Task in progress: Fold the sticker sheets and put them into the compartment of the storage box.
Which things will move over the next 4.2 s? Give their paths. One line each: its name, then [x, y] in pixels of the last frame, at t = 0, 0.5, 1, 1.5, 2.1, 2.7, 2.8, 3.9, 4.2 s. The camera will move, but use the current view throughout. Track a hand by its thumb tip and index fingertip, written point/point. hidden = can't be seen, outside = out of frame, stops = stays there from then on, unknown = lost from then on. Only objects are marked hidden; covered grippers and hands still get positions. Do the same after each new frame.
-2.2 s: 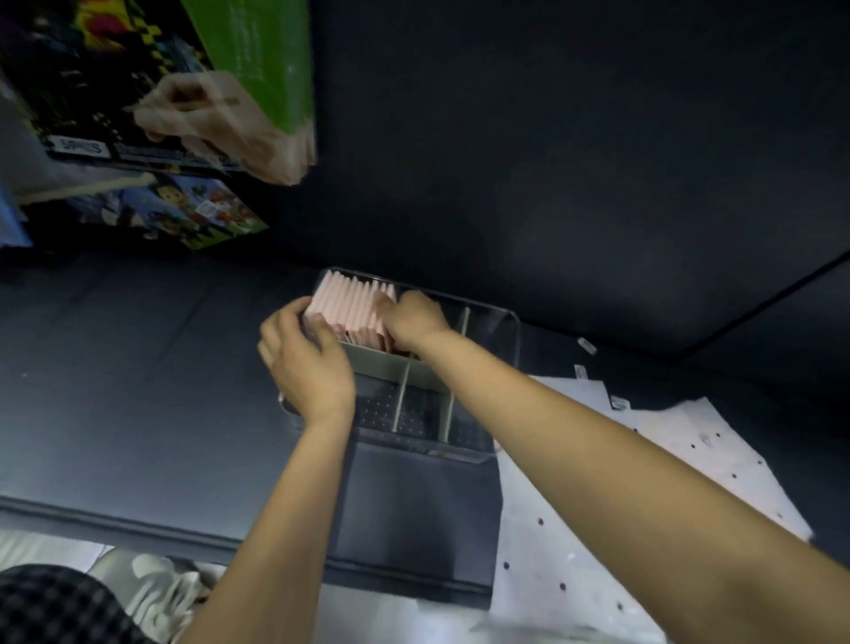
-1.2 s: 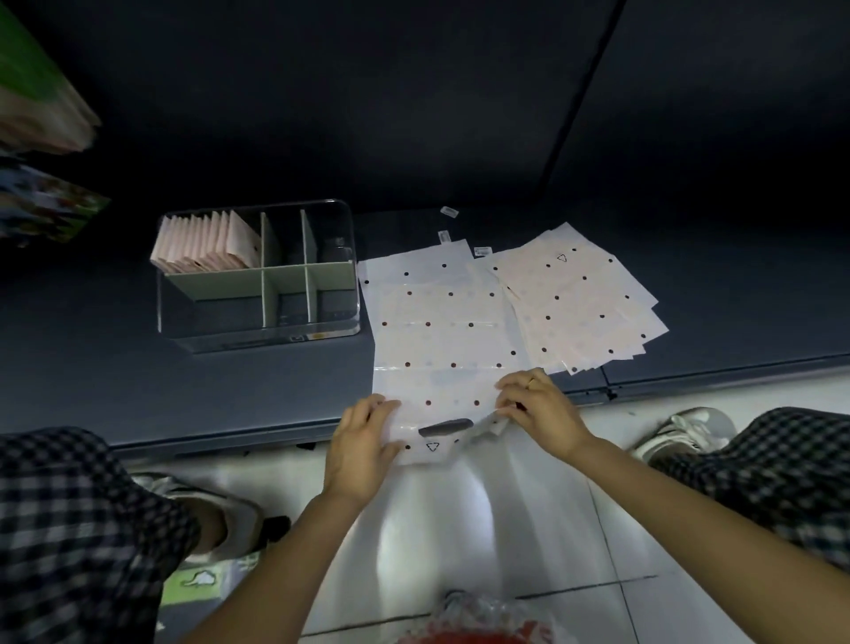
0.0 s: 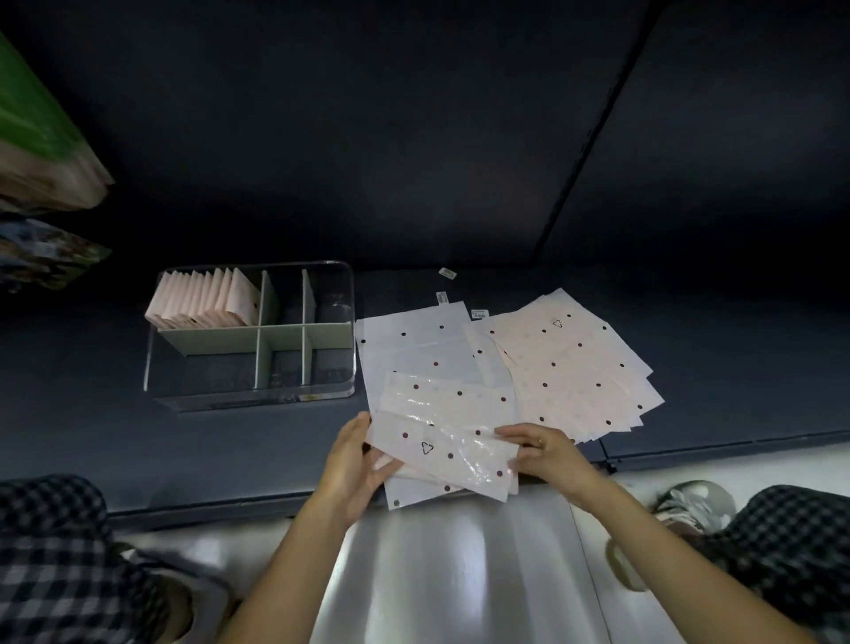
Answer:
pink polka-dot plastic sheet: [445, 436] [445, 430] [443, 430] [444, 423] [445, 429] [461, 435] [466, 436] [448, 439] [451, 443]
left hand: [370, 415]/[386, 412] [387, 428]/[395, 417] [412, 472]/[396, 417] [429, 504]/[420, 445] [399, 458]/[399, 436] [424, 455]/[421, 420] [455, 470]/[449, 420] [421, 484]/[416, 424] [416, 477]/[416, 424]
right hand: [508, 466]/[496, 436] [502, 457]/[481, 436] [492, 405]/[512, 419] [451, 481]/[451, 442] [502, 440]/[492, 446] [511, 415]/[509, 417] [511, 414]/[509, 415] [497, 428]/[497, 407] [495, 433]/[495, 425]

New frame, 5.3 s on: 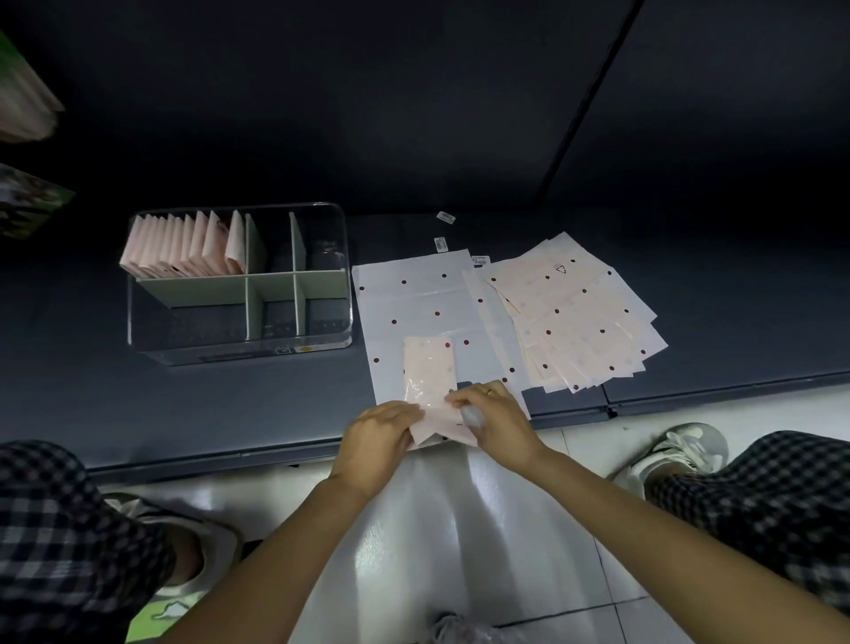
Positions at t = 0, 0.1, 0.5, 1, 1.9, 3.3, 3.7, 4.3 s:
pink polka-dot plastic sheet: [432, 389] [430, 379] [432, 371] [431, 369] [425, 372] [252, 210] [221, 227] [211, 233]
left hand: [404, 438]/[421, 421] [409, 416]/[418, 409] [400, 391]/[400, 400] [442, 423]/[430, 368] [425, 434]/[414, 374] [239, 265]/[234, 258] [210, 269]/[216, 256] [205, 271]/[208, 255]
right hand: [469, 424]/[449, 395] [455, 416]/[443, 402] [452, 383]/[459, 400] [449, 381]/[460, 403] [450, 424]/[450, 403] [277, 218]/[277, 215] [244, 236]/[247, 231] [231, 253]/[240, 268]

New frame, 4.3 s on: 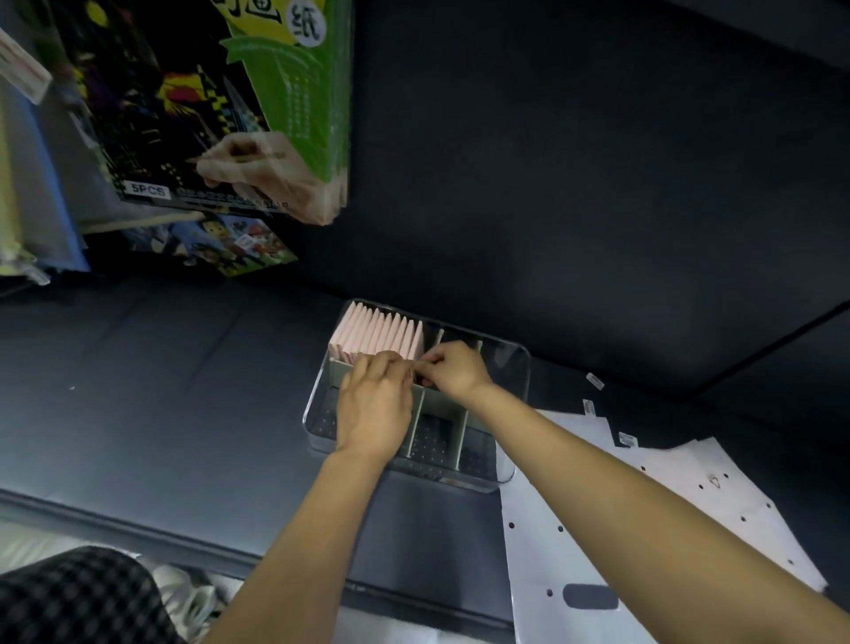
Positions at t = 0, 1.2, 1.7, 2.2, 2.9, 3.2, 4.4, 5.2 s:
pale polka-dot plastic sheet: [558, 558] [618, 608] [587, 559] [574, 554] [581, 560] [577, 555] [587, 594] [572, 585]
left hand: [403, 377]/[406, 360] outside [571, 623]/[588, 576] outside/[554, 593] outside/[553, 592] [548, 641]/[549, 591] [518, 574]/[511, 557] outside/[587, 603]
right hand: [421, 362]/[419, 377] outside [625, 511]/[613, 514] [610, 532]/[614, 493] outside/[638, 607] outside [622, 600]/[638, 606] [573, 562]/[577, 527]

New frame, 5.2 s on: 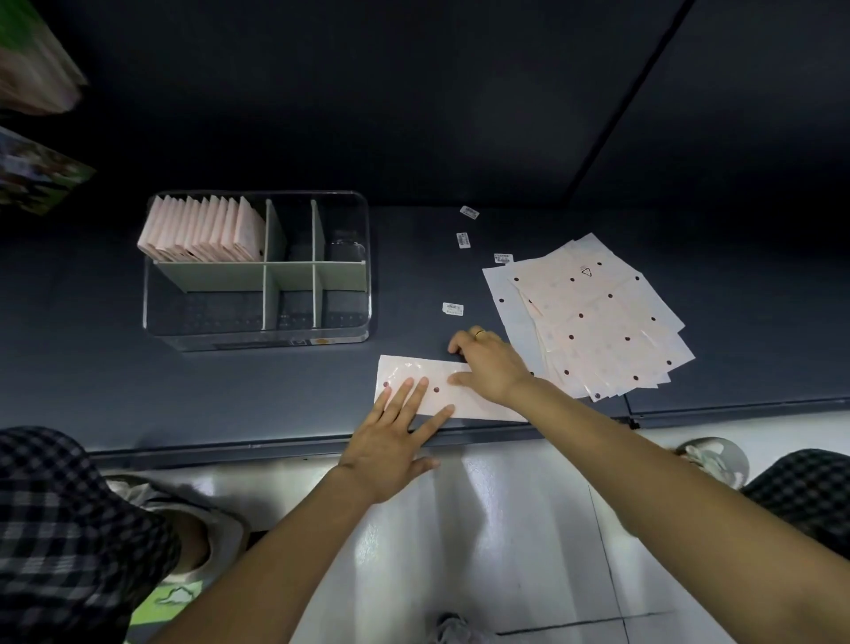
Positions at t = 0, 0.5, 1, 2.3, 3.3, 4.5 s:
pale polka-dot plastic sheet: [445, 390] [451, 407] [452, 408] [446, 370] [445, 372] [276, 208]
left hand: [442, 453]/[451, 399] [438, 443]/[436, 391] [431, 464]/[436, 422] [443, 388]/[440, 344] [446, 398]/[427, 341] [239, 256]/[240, 246]
right hand: [447, 374]/[452, 345] [459, 398]/[482, 403] [515, 428]/[466, 400] [467, 369]/[480, 394] [453, 422]/[457, 393] [280, 195]/[285, 200]

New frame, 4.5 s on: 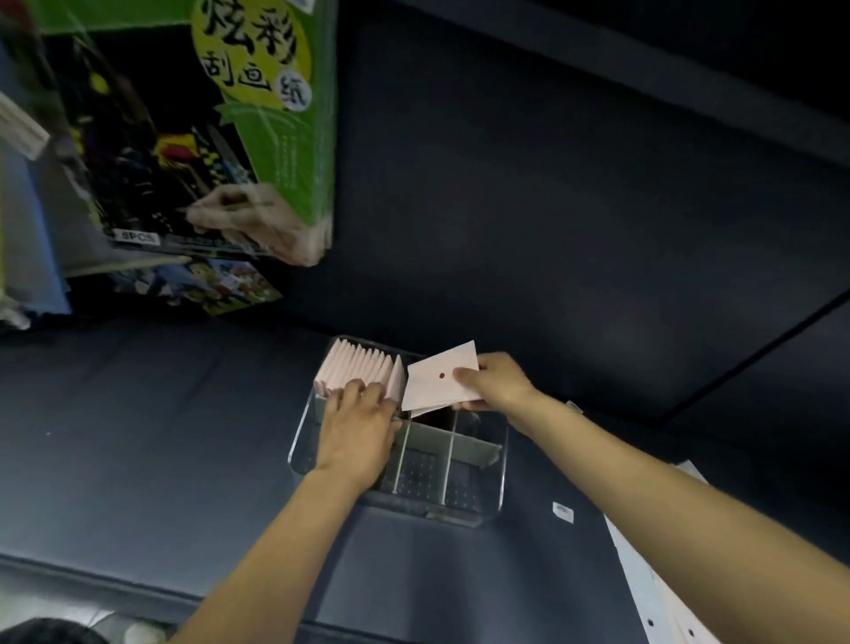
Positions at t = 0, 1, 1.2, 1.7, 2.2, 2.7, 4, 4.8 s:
pale polka-dot plastic sheet: [441, 378] [407, 386] stops
small pink polka-dot plastic sheet: [697, 617] [697, 617] [697, 617] [705, 562] [701, 565] [609, 628] [583, 593] [593, 593]
left hand: [399, 414]/[395, 401] [418, 441]/[424, 427] [485, 488]/[485, 467] [493, 552]/[469, 511] [551, 552]/[528, 512] outside/[573, 599] outside/[579, 607] outside/[592, 618]
right hand: [458, 374]/[453, 374] [448, 374]/[453, 409] [574, 489]/[577, 483] [695, 600]/[703, 577] [670, 591]/[666, 598] [627, 613]/[608, 603] [634, 623]/[644, 640] outside/[589, 608]

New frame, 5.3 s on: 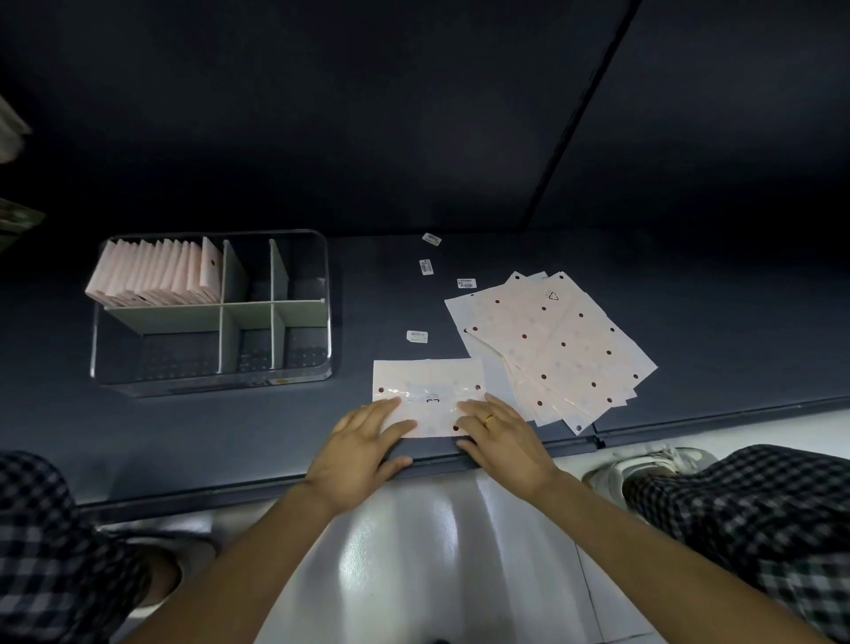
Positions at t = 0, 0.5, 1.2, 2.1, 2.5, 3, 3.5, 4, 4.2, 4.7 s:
small pink polka-dot plastic sheet: [429, 397] [422, 407] [425, 405] [421, 405] [419, 415] [415, 432] [411, 423] [412, 412] stops
left hand: [407, 463]/[410, 425] [389, 424]/[393, 422] [443, 445]/[428, 386] [419, 454]/[411, 391] [418, 453]/[405, 388] [400, 501]/[404, 458] [403, 465]/[407, 452] [395, 442]/[393, 441] [396, 422]/[389, 414] [388, 406]/[382, 399]
right hand: [467, 450]/[465, 430] [463, 427]/[467, 429] [456, 393]/[481, 407] [430, 444]/[446, 389] [431, 468]/[450, 426] [467, 462]/[417, 437] [431, 476]/[417, 436] [418, 446]/[419, 433] [416, 423]/[417, 429] [410, 388]/[436, 413]

